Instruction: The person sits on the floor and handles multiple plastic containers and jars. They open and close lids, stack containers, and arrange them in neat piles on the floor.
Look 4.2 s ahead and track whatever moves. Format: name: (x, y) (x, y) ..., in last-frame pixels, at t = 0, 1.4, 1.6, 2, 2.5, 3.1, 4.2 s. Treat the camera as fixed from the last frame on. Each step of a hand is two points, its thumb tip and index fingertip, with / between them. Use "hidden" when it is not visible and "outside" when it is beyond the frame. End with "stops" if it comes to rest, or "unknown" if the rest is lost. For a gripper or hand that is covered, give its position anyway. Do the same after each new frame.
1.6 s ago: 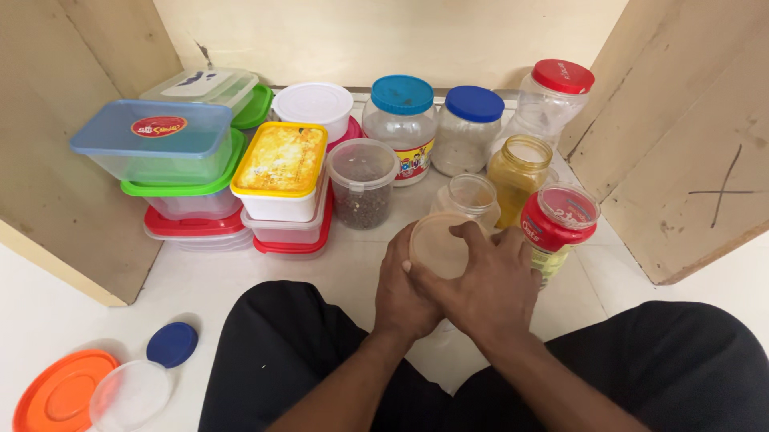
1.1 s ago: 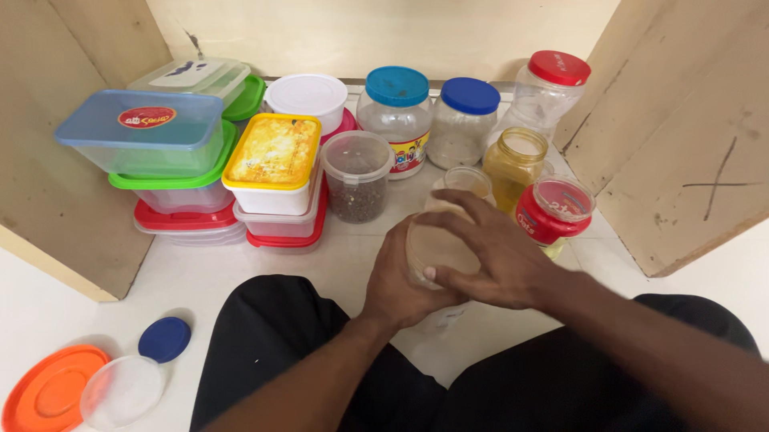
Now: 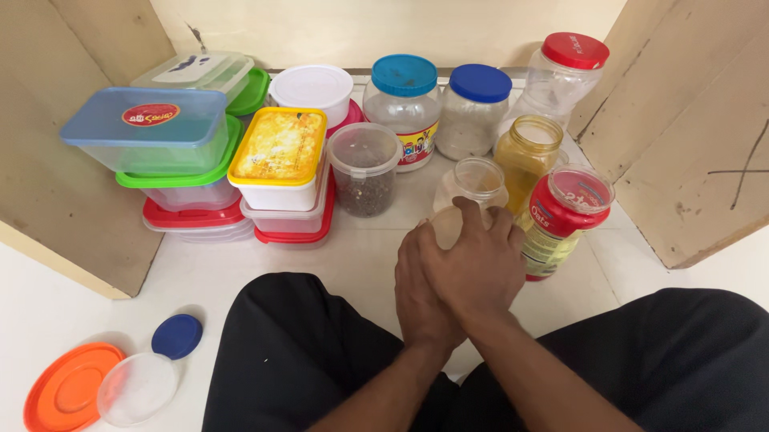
large clear jar with white label: hidden (455, 301) (453, 285) (455, 284) (451, 308) (452, 273) (445, 302)
beige screw lid: (459, 232) (459, 254) (458, 240) (459, 240) (457, 264) (454, 233) (449, 257)
left hand: (486, 277)/(425, 222) (487, 304)/(436, 220) (490, 279)/(430, 224) (503, 289)/(425, 223) (465, 320)/(444, 222) (482, 272)/(420, 222) (466, 317)/(439, 219)
right hand: (425, 230)/(460, 199) (437, 271)/(432, 217) (427, 242)/(452, 202) (434, 242)/(471, 191) (458, 306)/(424, 246) (422, 240)/(453, 199) (434, 287)/(440, 223)

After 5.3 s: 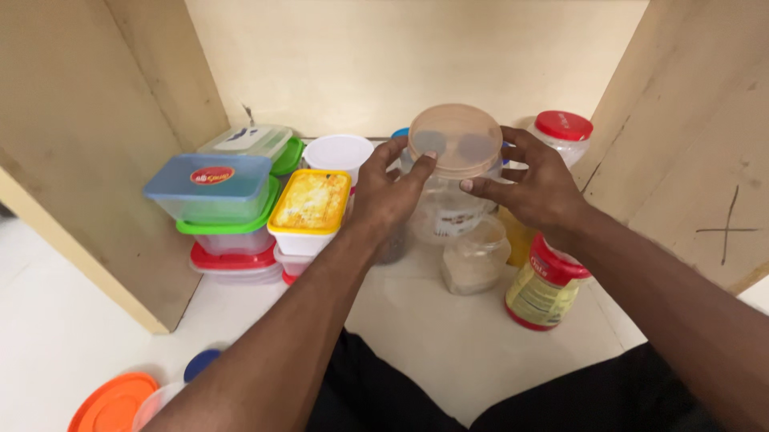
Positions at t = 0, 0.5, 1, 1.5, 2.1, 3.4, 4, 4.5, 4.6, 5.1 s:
large clear jar with white label: (449, 192) (466, 174) (455, 208) (445, 224) stops
beige screw lid: (454, 136) (470, 131) (460, 166) (450, 187) stops
small clear square jar: (475, 256) (475, 256) (475, 256) (475, 256) (475, 256) (453, 279) (438, 318) (440, 318) (440, 319) (428, 324)
left hand: (433, 154)/(407, 137) (448, 151)/(427, 134) (445, 178)/(426, 167) (437, 199)/(418, 191) (440, 212)/(422, 195) (446, 298)/(430, 251) (431, 340)/(415, 285) (431, 339)/(418, 282) (431, 337)/(418, 282) (418, 314)/(391, 270)
right hand: (465, 186)/(489, 134) (480, 172)/(500, 123) (467, 198)/(482, 164) (460, 216)/(473, 185) (496, 203)/(517, 184) (459, 295)/(476, 247) (444, 335)/(466, 281) (445, 337)/(470, 285) (445, 338)/(470, 286) (470, 311)/(493, 278)

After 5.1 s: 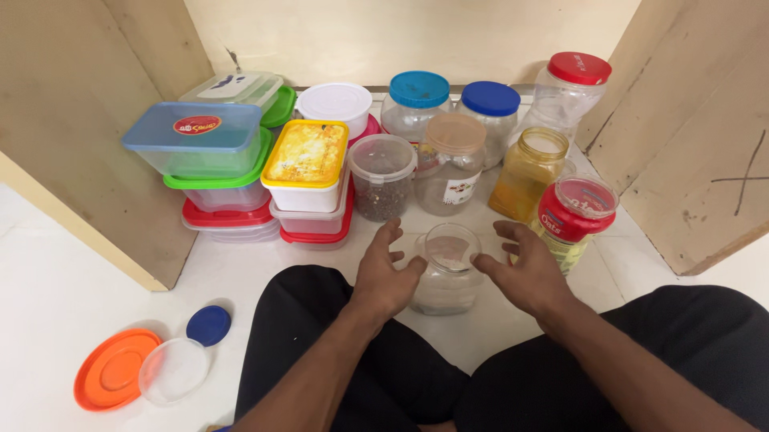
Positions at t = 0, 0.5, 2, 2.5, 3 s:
translucent round lid: (174, 371) (174, 371) (188, 366) (165, 354) (227, 279)
left hand: (424, 263)/(394, 219) (300, 260)/(274, 229) (140, 405)/(117, 388) (161, 387)/(91, 377) (228, 312)/(148, 273)
right hand: (477, 259)/(501, 225) (355, 223)/(364, 197) (183, 358)/(189, 357) (170, 349)/(173, 338) (225, 272)/(224, 276)

